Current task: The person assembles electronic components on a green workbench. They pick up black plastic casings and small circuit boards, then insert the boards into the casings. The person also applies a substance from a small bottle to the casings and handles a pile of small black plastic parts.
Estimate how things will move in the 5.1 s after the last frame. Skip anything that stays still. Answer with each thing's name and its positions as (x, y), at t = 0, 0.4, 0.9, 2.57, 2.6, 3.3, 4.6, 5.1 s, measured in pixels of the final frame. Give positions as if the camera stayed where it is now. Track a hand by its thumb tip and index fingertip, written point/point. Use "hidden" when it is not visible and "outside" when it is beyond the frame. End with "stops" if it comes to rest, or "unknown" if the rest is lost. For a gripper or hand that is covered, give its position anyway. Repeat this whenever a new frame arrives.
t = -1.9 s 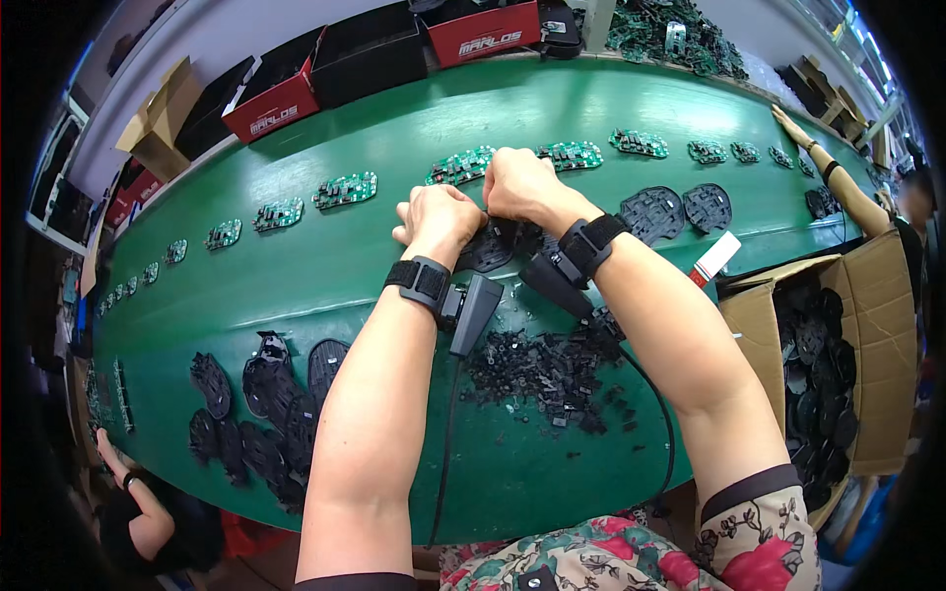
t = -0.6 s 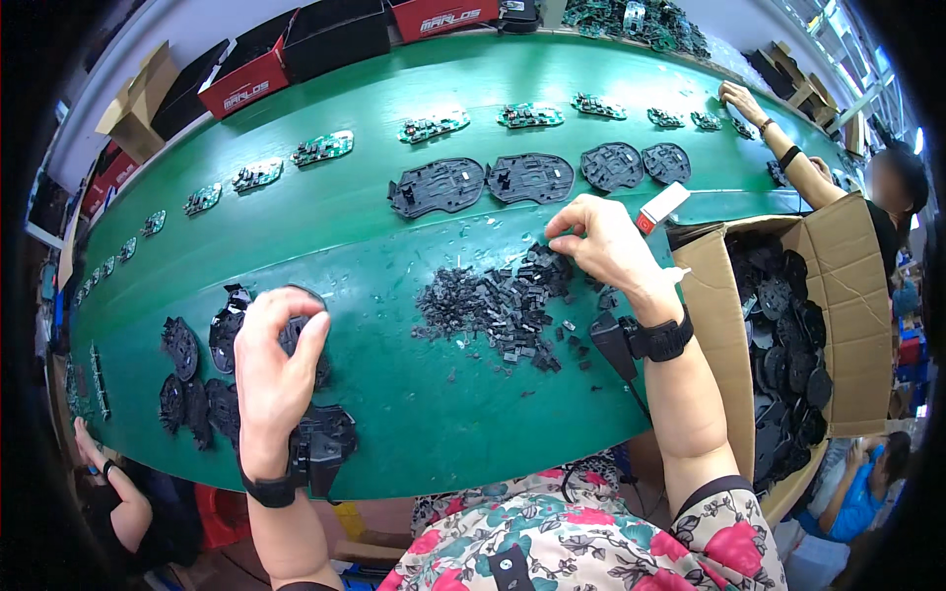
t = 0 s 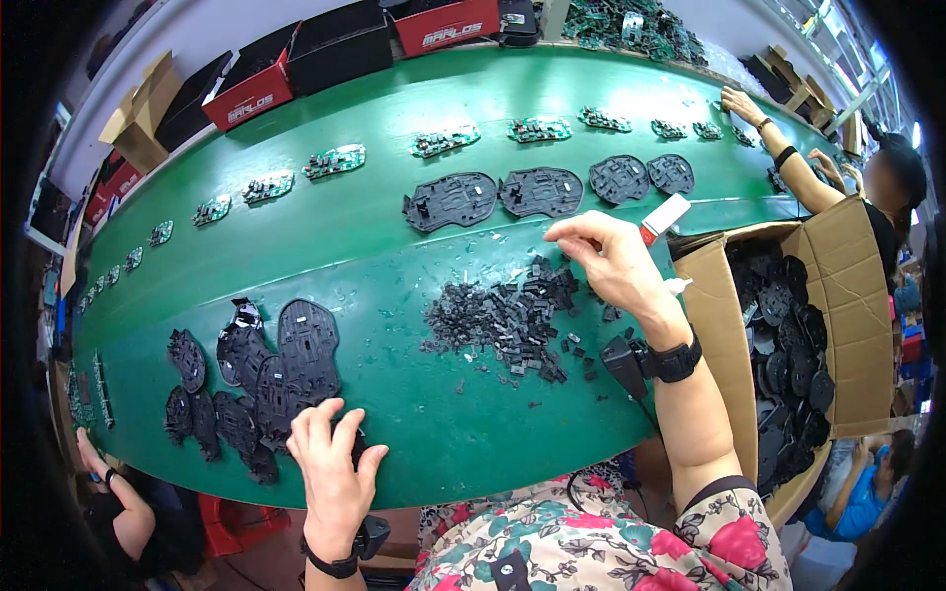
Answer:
black plastic mouse casing: (309, 347) (309, 347) (319, 345) (371, 223) stops
left hand: (378, 456)/(357, 417) (388, 449)/(384, 424) (348, 389)/(309, 348) (322, 280)/(320, 267) (320, 290)/(318, 277) (354, 213)/(352, 211) (369, 194)/(362, 188) (325, 425)/(306, 382)
right hand: (563, 242)/(556, 231) (478, 179)/(478, 174) (470, 183)/(472, 176) (416, 305)/(413, 300) (415, 304)/(412, 300) (365, 208)/(367, 194) (383, 189)/(388, 180) (490, 233)/(489, 223)

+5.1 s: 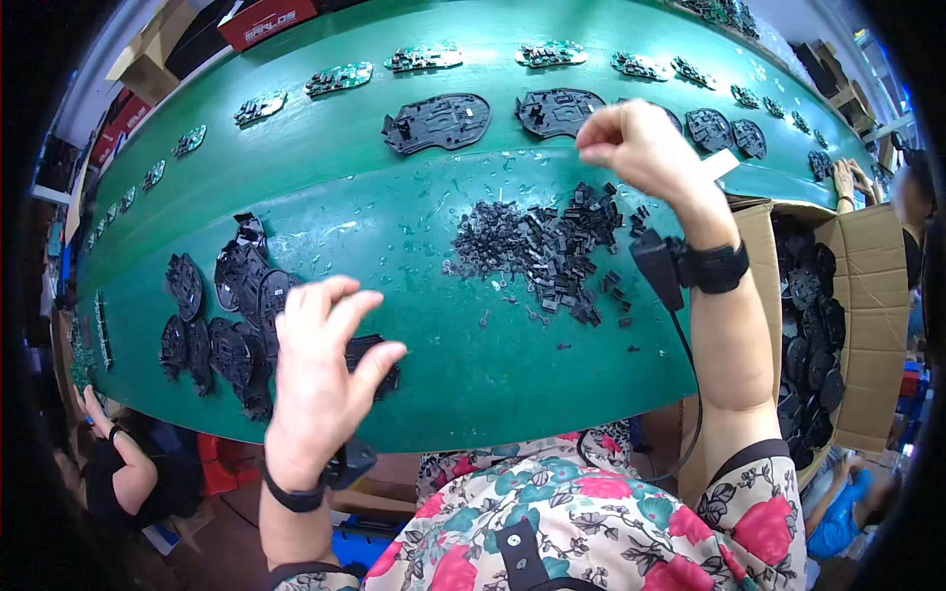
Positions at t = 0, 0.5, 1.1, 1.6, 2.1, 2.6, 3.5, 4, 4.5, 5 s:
black plastic mouse casing: (370, 362) (319, 353) (325, 223) (380, 179) (441, 138) (502, 103) stops
left hand: (387, 354)/(370, 301) (400, 366)/(394, 335) (331, 191)/(334, 179) (377, 176)/(371, 150) (353, 118)/(333, 107) (318, 116)/(287, 130) (362, 108)/(336, 100) (448, 171)/(432, 147) (548, 199)/(544, 182) (537, 183)/(534, 178)
right hand: (588, 154)/(586, 145) (582, 172)/(585, 169) (449, 101)/(456, 97) (450, 91)/(450, 83) (425, 91)/(427, 77) (430, 89)/(430, 80) (466, 76)/(467, 70) (621, 259)/(622, 254) (628, 285)/(635, 278) (572, 204)/(584, 188)

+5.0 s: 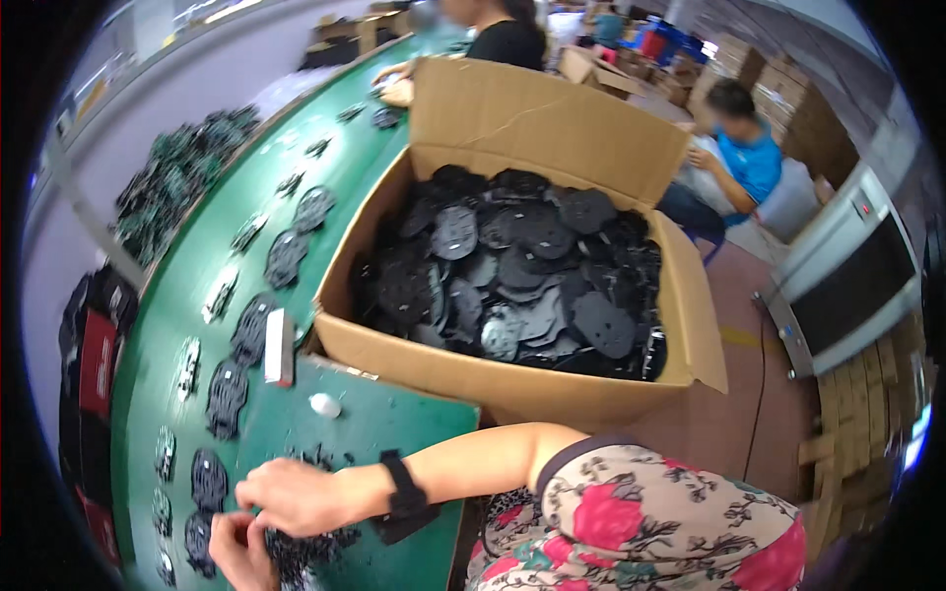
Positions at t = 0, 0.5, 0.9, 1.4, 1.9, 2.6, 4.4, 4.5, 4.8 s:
left hand: (256, 522)/(251, 523) (219, 541)/(212, 534) (187, 547)/(184, 548) (200, 505)/(195, 501) (204, 498)/(185, 500) (198, 499)/(194, 491) (199, 518)/(194, 514) (196, 512)/(192, 507) (196, 487)/(192, 484)
right hand: (267, 527)/(259, 510) (216, 528)/(213, 525) (230, 523)/(229, 518) (258, 492)/(254, 485) (243, 491)/(242, 485) (256, 537)/(253, 533) (196, 509)/(191, 501) (191, 498)/(186, 487) (186, 475)/(188, 466)

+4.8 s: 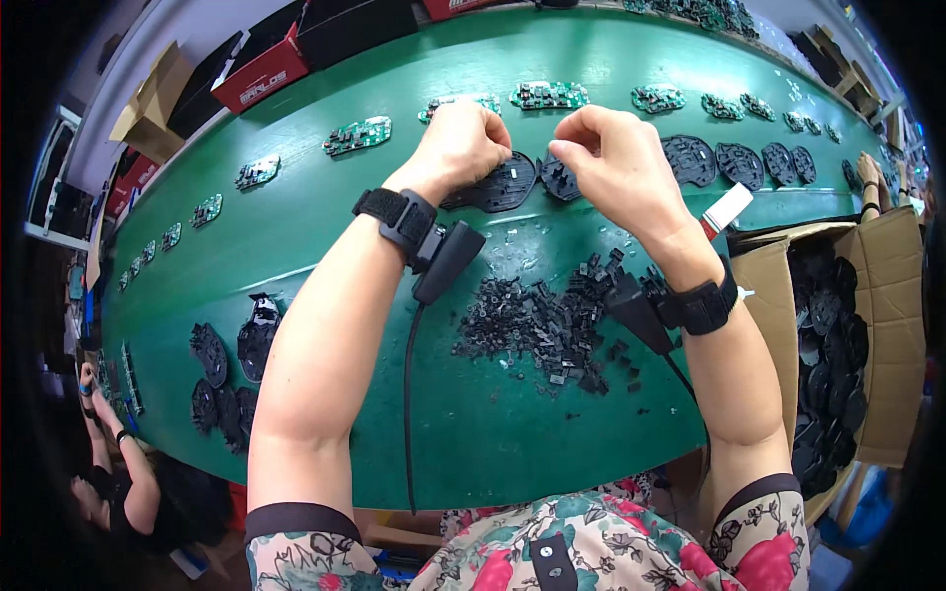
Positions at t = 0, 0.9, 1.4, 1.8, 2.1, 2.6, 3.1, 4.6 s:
black plastic mouse casing: (300, 379) (300, 379) (300, 379) (300, 379) (300, 379) (300, 379) (309, 393) (434, 202)
left hand: (504, 155)/(498, 148) (505, 154)/(489, 144) (514, 157)/(496, 144) (517, 156)/(499, 140) (517, 147)/(502, 136) (283, 390)/(269, 362) (346, 444)/(313, 422) (384, 202)/(393, 166)
right hand: (560, 142)/(564, 140) (535, 143)/(542, 134) (535, 151)/(544, 139) (538, 150)/(546, 139) (542, 137)/(542, 131) (539, 205)/(550, 192) (541, 267)/(549, 253) (439, 177)/(437, 167)

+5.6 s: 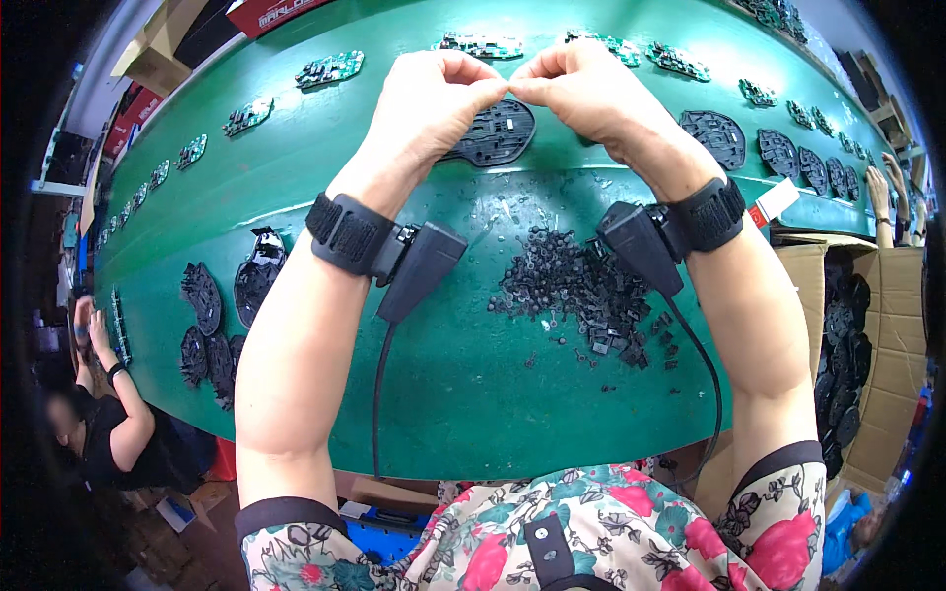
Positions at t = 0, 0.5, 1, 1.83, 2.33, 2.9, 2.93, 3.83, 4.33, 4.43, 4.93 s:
black plastic mouse casing: (260, 285) (260, 285) (260, 285) (260, 285) (260, 285) (260, 285) (260, 285) (275, 288) (319, 308) (321, 308) (331, 276)
left hand: (504, 89)/(494, 88) (498, 107)/(486, 98) (505, 106)/(493, 98) (505, 100)/(505, 97) (321, 265)/(309, 256) (350, 329)/(340, 316) (351, 328)/(342, 314) (359, 331)/(341, 297) (301, 283)/(292, 246) (300, 279)/(293, 243) (283, 270)/(276, 236)
right hand: (524, 89)/(523, 101) (528, 101)/(531, 92) (528, 100)/(534, 90) (538, 94)/(531, 93) (649, 206)/(647, 191) (636, 224)/(616, 210) (638, 212)/(616, 193) (662, 189)/(652, 170) (563, 81)/(560, 81) (563, 88)/(558, 88) (563, 100)/(570, 93)

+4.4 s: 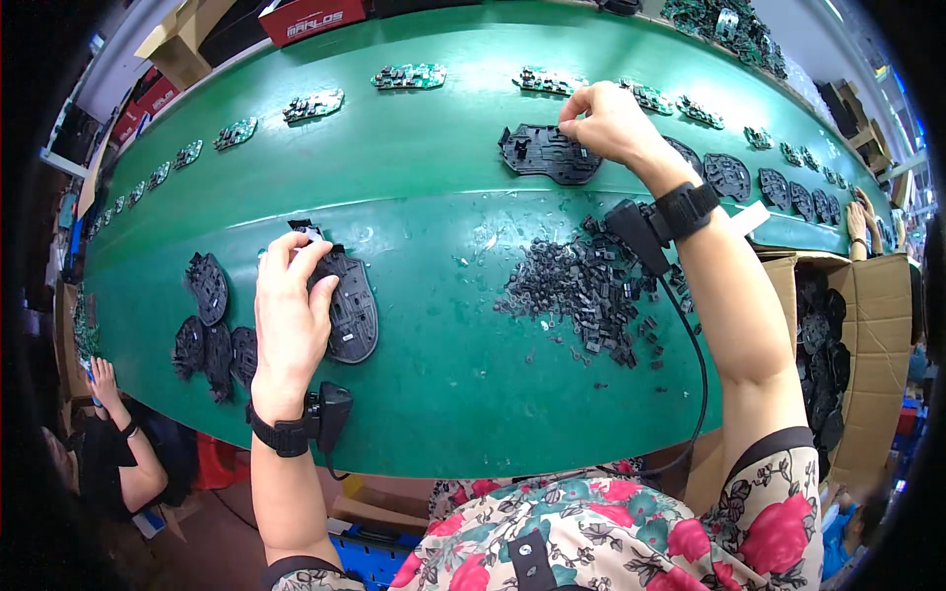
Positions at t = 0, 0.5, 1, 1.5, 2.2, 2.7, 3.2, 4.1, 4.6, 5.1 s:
black plastic mouse casing: (347, 307) (368, 273) (431, 152) (477, 151) stops
left hand: (324, 281)/(322, 245) (313, 267)/(309, 234) (391, 145)/(376, 138) (394, 193)/(377, 167) (405, 305)/(395, 272) (491, 172)/(488, 162) (469, 121)/(459, 114) (474, 121)/(461, 110) (338, 173)/(332, 151) (316, 270)/(303, 234)
right hand: (571, 124)/(566, 124) (567, 135)/(573, 130) (562, 135)/(573, 121) (551, 194)/(553, 185) (535, 221)/(538, 213) (504, 167)/(497, 159) (499, 111)/(507, 100) (498, 119)/(502, 112) (599, 124)/(599, 116) (582, 214)/(582, 199)

